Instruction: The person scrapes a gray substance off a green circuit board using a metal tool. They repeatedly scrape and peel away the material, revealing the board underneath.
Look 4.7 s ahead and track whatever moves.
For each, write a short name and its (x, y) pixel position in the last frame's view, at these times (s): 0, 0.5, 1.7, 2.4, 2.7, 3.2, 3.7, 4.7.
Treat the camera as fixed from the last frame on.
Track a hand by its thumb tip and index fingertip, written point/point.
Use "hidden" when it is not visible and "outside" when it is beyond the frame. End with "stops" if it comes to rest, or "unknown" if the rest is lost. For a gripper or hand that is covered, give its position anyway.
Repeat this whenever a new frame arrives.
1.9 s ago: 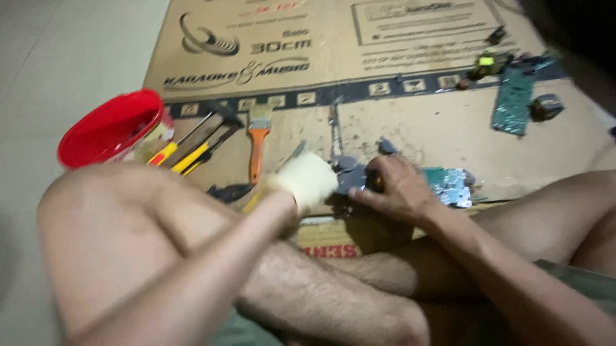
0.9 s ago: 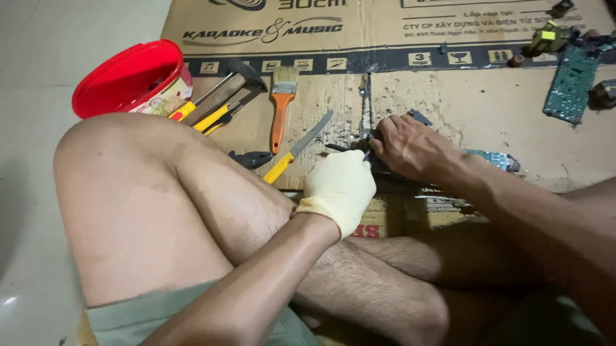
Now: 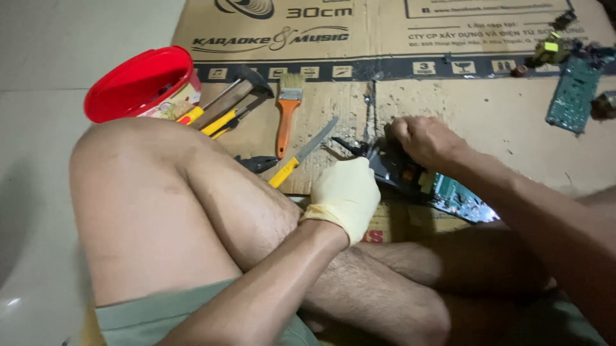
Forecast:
green circuit board with gray coating and cable stub: (425, 183) (439, 181) (436, 174) (438, 171) (437, 170) (433, 162) (432, 163) (442, 180)
metal screwdriver scraping tool: (371, 154) (373, 159) (381, 172) (383, 164) (383, 164) hidden hidden (376, 167)
large gray coating chunk: (393, 133) (510, 93) (528, 83) stops
left hand: (367, 170)/(365, 177) (370, 177)/(372, 181) (372, 182)/(371, 185) (375, 176)/(376, 170) (374, 176)/(375, 171) (377, 172)/(384, 171) (379, 166)/(381, 171) (370, 177)/(367, 178)
right hand: (396, 122)/(388, 123) (536, 101)/(486, 115) (395, 187)/(417, 162) (398, 169)/(415, 149) (397, 165)/(413, 146) (398, 169)/(410, 148) (398, 170)/(411, 151) (400, 156)/(404, 157)

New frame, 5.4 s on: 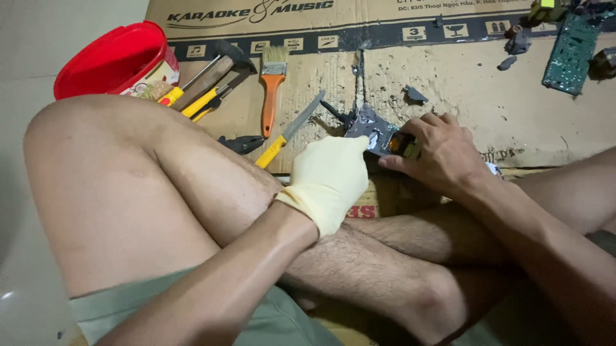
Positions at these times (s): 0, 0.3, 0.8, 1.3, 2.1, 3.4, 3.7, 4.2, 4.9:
metal screwdriver scraping tool: hidden hidden hidden hidden (366, 152) hidden (371, 150) (374, 151) (386, 153)
left hand: (352, 155)/(357, 158) (357, 154)/(364, 159) (363, 142)/(374, 143) (365, 132)/(373, 135) (361, 158)/(358, 153) (365, 158)/(365, 171) (369, 163)/(370, 171) (368, 164)/(375, 175) (379, 159)/(376, 170)
right hand: (380, 157)/(405, 135) (380, 163)/(403, 138) (381, 160)/(403, 134) (379, 147)/(398, 136) (380, 160)/(405, 136) (384, 160)/(402, 135) (379, 161)/(401, 132) (384, 159)/(405, 134) (386, 168)/(411, 135)

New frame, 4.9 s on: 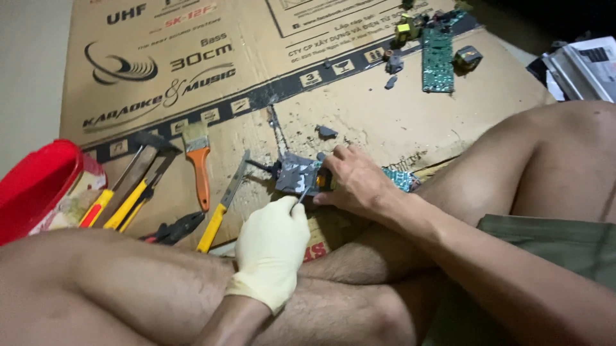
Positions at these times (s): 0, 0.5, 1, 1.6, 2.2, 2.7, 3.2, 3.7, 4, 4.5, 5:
green circuit board with gray coating and cable stub: (346, 179) (340, 179) (338, 179) (334, 182) (332, 183) (332, 183) (337, 178) (338, 178) (350, 179) (344, 178) (345, 183)
metal screwdriver scraping tool: (301, 197) (280, 196) (264, 191) (267, 193) (276, 202) (276, 200) hidden hidden hidden (276, 207) hidden
jagged gray coating chunk: hidden hidden hidden (306, 164) (320, 150) (325, 143) (437, 144) stops
left hand: (295, 206)/(299, 214) (272, 204)/(277, 204) (262, 197)/(265, 188) (263, 200)/(265, 190) (271, 212)/(272, 212) (271, 208)/(275, 208) (286, 207)/(294, 209) (298, 200)/(300, 200) (308, 179)/(310, 182) (271, 218)/(283, 212) (271, 192)/(277, 186)
right hand: (315, 205)/(328, 167) (301, 192)/(312, 162) (301, 185)/(315, 167) (295, 180)/(311, 169) (315, 157)/(313, 154) (314, 160)/(323, 148) (306, 194)/(321, 170) (315, 199)/(324, 171) (324, 198)/(326, 172) (319, 207)/(328, 168) (315, 213)/(319, 177)

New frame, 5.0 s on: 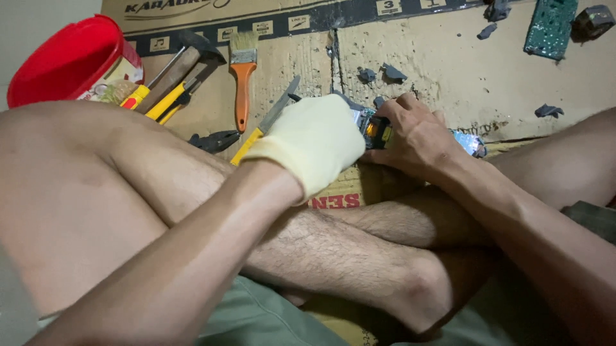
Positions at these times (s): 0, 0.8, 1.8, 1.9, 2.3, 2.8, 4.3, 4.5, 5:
green circuit board with gray coating and cable stub: (406, 133) (396, 133) (396, 126) (395, 127) (397, 125) (383, 136) (390, 124) stops
metal screwdriver scraping tool: hidden hidden hidden (343, 120) (346, 118) (332, 78) (315, 117) (319, 116) (318, 107)
tiny gray coating fragment: (379, 102) (371, 104) (369, 87) (369, 87) (369, 87) (369, 87) hidden hidden hidden
left hand: (334, 115)/(339, 113) (346, 137)/(350, 136) (333, 125)/(342, 126) (338, 123)/(346, 126) (339, 121)/(347, 112) (336, 52)/(344, 53) (300, 137)/(299, 144) (305, 132)/(307, 141) (314, 121)/(312, 128)
right hand: (364, 157)/(377, 120) (380, 149)/(383, 122) (360, 148)/(375, 111) (359, 151)/(376, 114) (359, 146)/(379, 110) (350, 160)/(360, 117) (347, 133)/(361, 99) (347, 137)/(361, 99) (348, 127)/(363, 91)

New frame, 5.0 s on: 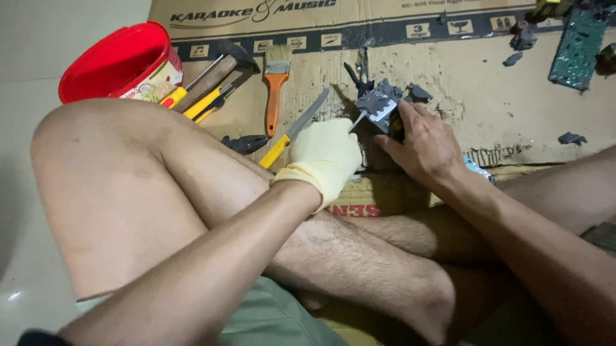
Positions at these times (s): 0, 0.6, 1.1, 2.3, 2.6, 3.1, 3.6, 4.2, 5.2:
green circuit board with gray coating and cable stub: (425, 142) (433, 138) (435, 134) (439, 131) (438, 129) (440, 128) (445, 132) (437, 131) (430, 127)
metal screwdriver scraping tool: (357, 121) (362, 143) (368, 137) hidden hidden hidden (372, 129) (358, 119) (360, 130)
left hand: (353, 134)/(349, 141) (357, 152)/(350, 159) (359, 153)/(355, 154) (378, 134)/(375, 138) (377, 131)/(372, 139) (373, 117)/(390, 134) (366, 136)/(365, 147) (351, 135)/(352, 145) (347, 147)/(348, 150)
right hand: (381, 142)/(398, 109) (384, 150)/(391, 107) (381, 146)/(396, 108) (393, 140)/(400, 106) (394, 141)/(400, 107) (391, 137)/(400, 100) (379, 128)/(381, 97) (383, 133)/(384, 103) (383, 129)/(404, 99)

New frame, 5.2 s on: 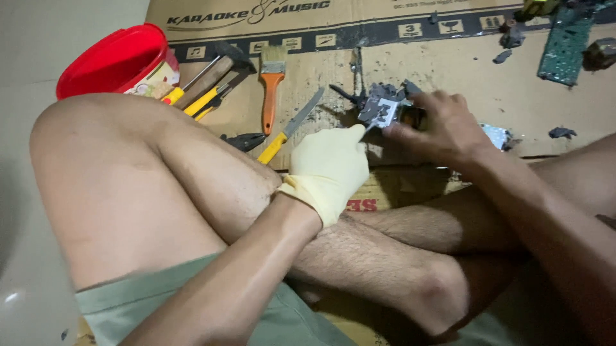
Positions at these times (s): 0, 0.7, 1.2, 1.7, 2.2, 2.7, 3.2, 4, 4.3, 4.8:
left hand: (356, 145)/(357, 148) (359, 147)/(365, 143) (356, 135)/(365, 129) (368, 139)/(378, 133) (363, 145)/(370, 139) (377, 140)/(377, 133) (363, 152)/(371, 135) (363, 131)/(360, 124) (363, 148)/(368, 137) (365, 150)/(364, 141)
right hand: (390, 128)/(409, 99) (383, 136)/(401, 109) (383, 132)/(402, 107) (382, 135)/(403, 110) (382, 135)/(402, 113) (388, 134)/(406, 110) (389, 138)/(408, 114) (389, 144)/(407, 118) (382, 142)/(404, 116) (380, 120)/(382, 111)

